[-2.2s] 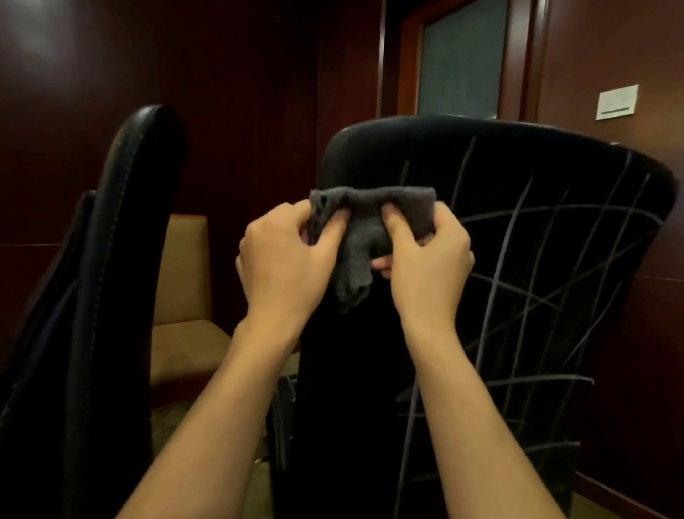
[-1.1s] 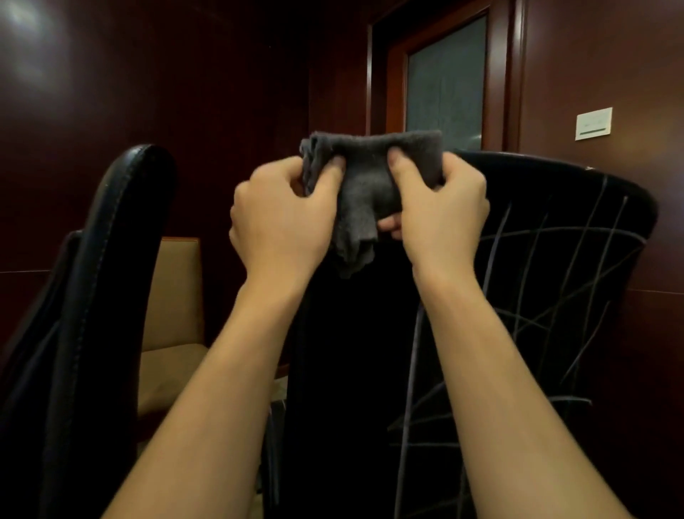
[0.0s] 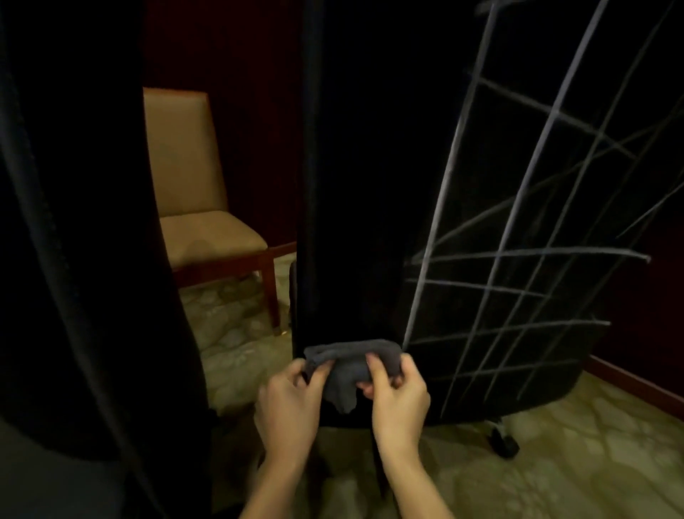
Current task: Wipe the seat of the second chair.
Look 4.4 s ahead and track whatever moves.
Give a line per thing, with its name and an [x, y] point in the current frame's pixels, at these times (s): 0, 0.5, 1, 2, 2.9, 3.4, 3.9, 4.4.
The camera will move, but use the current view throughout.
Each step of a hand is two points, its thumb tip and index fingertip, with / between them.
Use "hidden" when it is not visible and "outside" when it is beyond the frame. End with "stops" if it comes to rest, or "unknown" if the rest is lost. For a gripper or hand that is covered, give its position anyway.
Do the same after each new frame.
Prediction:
gray cleaning cloth: [351, 366] [344, 366] [359, 382] [388, 379] [397, 352] [391, 371] [390, 357] [398, 317]
black office chair with chalk marks: [465, 203] [465, 203] [465, 203] [445, 285] [443, 270] [447, 263] [447, 249] [450, 234]
left hand: [324, 358]/[318, 382] [313, 372]/[318, 372] [330, 383]/[327, 381] [356, 382]/[346, 373] [371, 369]/[365, 342] [369, 379]/[361, 366] [370, 362]/[362, 352] [374, 322]/[371, 308]
right hand: [373, 354]/[375, 365] [368, 365]/[371, 374] [388, 377]/[390, 376] [421, 382]/[432, 378] [415, 367]/[429, 347] [415, 382]/[416, 371] [413, 366]/[418, 360] [423, 328]/[428, 317]

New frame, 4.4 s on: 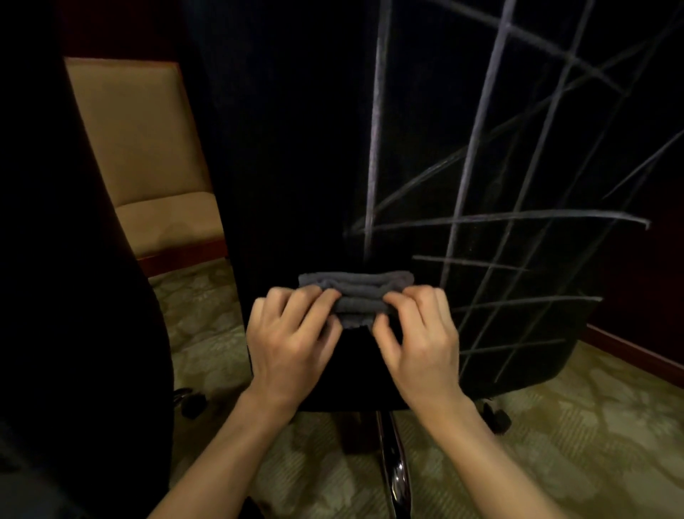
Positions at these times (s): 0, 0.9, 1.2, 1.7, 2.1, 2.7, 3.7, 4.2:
gray cleaning cloth: [358, 295] [374, 173] [366, 251] [367, 182] outside outside outside outside
black office chair with chalk marks: [417, 198] [443, 137] [440, 150] [447, 114] [465, 121] [467, 122] [469, 92] [444, 114]
left hand: [330, 302]/[327, 286] [335, 199]/[329, 174] [336, 264]/[331, 240] [331, 197]/[330, 169] [339, 32]/outside outside outside outside
right hand: [387, 307]/[392, 294] [411, 188]/[419, 164] [393, 263]/[398, 246] [397, 196]/[404, 175] [422, 10]/outside outside outside outside

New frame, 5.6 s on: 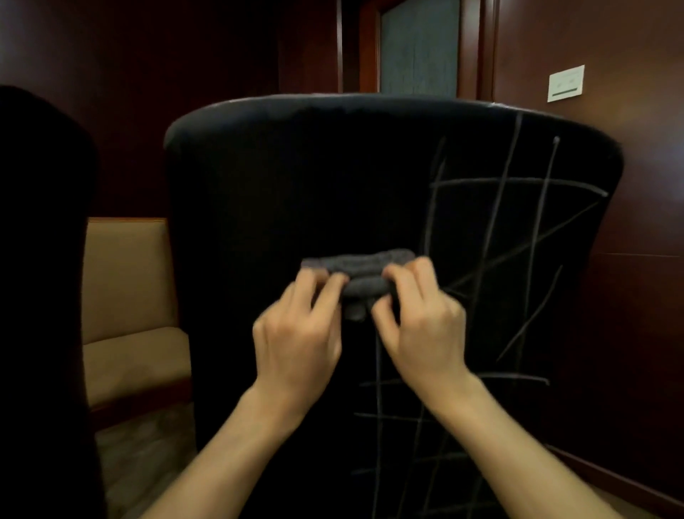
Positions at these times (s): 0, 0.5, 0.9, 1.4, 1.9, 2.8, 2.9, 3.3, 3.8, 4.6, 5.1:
gray cleaning cloth: [362, 277] [371, 286] [359, 375] [328, 379] [337, 399] [336, 469] [340, 427] [333, 475] [333, 437] outside outside
black office chair with chalk marks: [379, 305] [374, 320] [372, 314] [364, 321] [355, 332] [356, 354] [352, 365] [352, 369] [350, 380] [362, 394] [359, 411]
left hand: [332, 295]/[336, 273] [341, 306]/[344, 280] [333, 395]/[333, 369] [300, 391]/[305, 366] [311, 418]/[322, 390] [313, 482]/[320, 455] [316, 446]/[324, 417] [311, 491]/[316, 460] [307, 452]/[315, 424] outside outside
right hand: [386, 290]/[387, 267] [393, 299]/[396, 277] [377, 383]/[378, 363] [351, 391]/[351, 371] [356, 413]/[356, 390] [352, 479]/[352, 458] [357, 437]/[357, 415] [353, 486]/[354, 464] [352, 448]/[352, 428] outside outside

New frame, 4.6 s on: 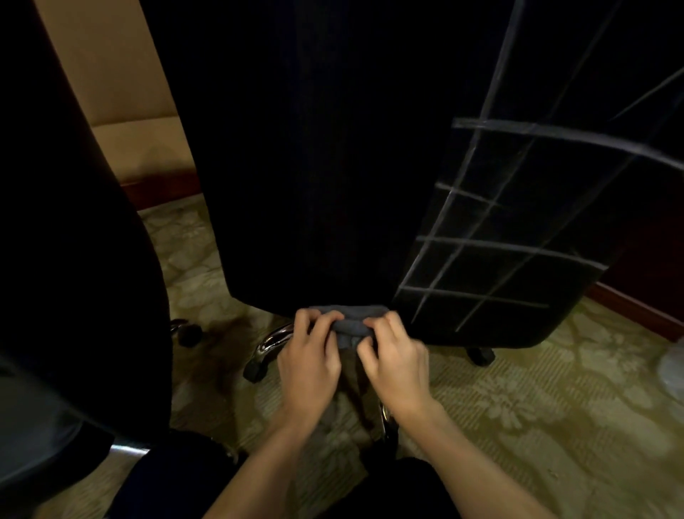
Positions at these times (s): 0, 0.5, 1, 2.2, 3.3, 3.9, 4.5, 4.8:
gray cleaning cloth: [352, 322] [347, 307] [342, 325] [391, 329] [402, 211] [408, 130] outside [416, 134]
black office chair with chalk marks: [411, 166] [403, 189] [387, 197] [394, 188] [391, 95] [402, 37] outside outside
left hand: [334, 330]/[338, 312] [330, 319]/[332, 301] [330, 339]/[331, 322] [373, 339]/[381, 320] [371, 228]/[380, 200] [372, 147]/[380, 113] outside [380, 139]/[394, 114]
right hand: [365, 331]/[368, 321] [362, 316]/[364, 309] [351, 337]/[356, 335] [403, 346]/[405, 334] [417, 230]/[422, 210] [431, 151]/[438, 128] outside [437, 147]/[441, 135]

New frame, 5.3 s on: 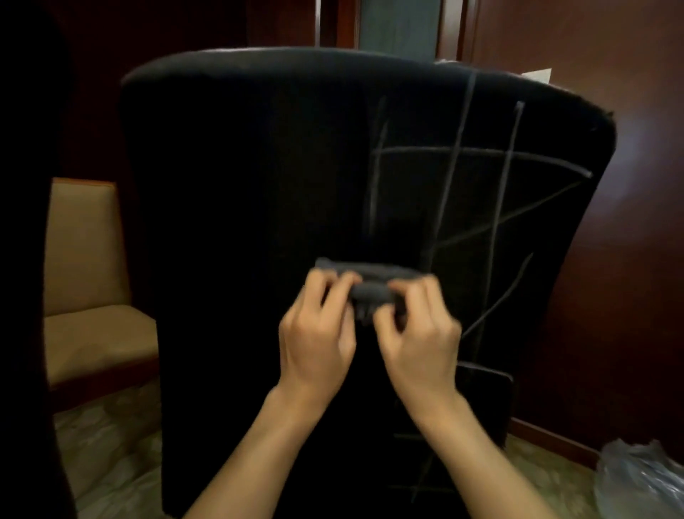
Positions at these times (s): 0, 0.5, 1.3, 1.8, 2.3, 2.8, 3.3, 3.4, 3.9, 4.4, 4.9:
gray cleaning cloth: [371, 286] [395, 107] [421, 149] [514, 63] [520, 118] [442, 299] [431, 350] [439, 329] [424, 346] [425, 361] [433, 343]
black office chair with chalk marks: [347, 273] [357, 273] [357, 262] [366, 250] [369, 252] [361, 273] [359, 276] [365, 274] [363, 273] [361, 285] [368, 314]
left hand: [342, 299]/[347, 274] [363, 124]/[368, 94] [384, 176]/[387, 146] [484, 71]/[484, 47] [488, 136]/[490, 107] [423, 309]/[424, 286] [412, 360]/[413, 338] [419, 340]/[420, 318] [403, 358]/[408, 334] [406, 377]/[408, 351] [410, 356]/[411, 331]
right hand: [387, 301]/[388, 288] [418, 118]/[421, 103] [438, 164]/[440, 149] [540, 78]/[541, 62] [544, 132]/[541, 113] [458, 307]/[453, 291] [448, 360]/[449, 351] [457, 338]/[456, 328] [441, 361]/[439, 346] [440, 374]/[440, 360] [451, 350]/[450, 335]

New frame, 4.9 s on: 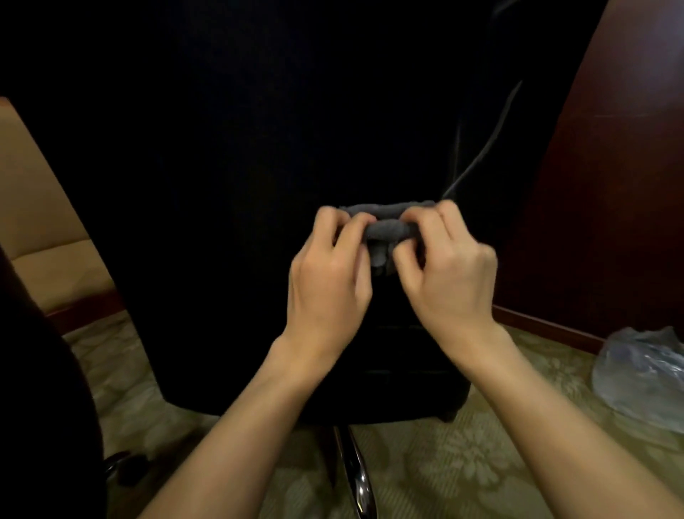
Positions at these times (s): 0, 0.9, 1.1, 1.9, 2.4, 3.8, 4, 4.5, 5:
gray cleaning cloth: [387, 227] [385, 375] [387, 369] [306, 310] [177, 187] outside [367, 115] outside outside
black office chair with chalk marks: [305, 198] [316, 241] [312, 234] [301, 211] [261, 171] [199, 169] [221, 159] [215, 127] [213, 107]
left hand: [357, 243]/[360, 215] [368, 390]/[369, 370] [370, 377]/[373, 356] [282, 321]/[288, 297] [151, 214]/[156, 183] [319, 19]/outside [324, 151]/[333, 104] outside outside
right hand: [408, 233]/[409, 217] [397, 382]/[399, 364] [401, 375]/[402, 357] [322, 321]/[324, 304] [186, 196]/[202, 179] outside [394, 130]/[397, 106] outside outside

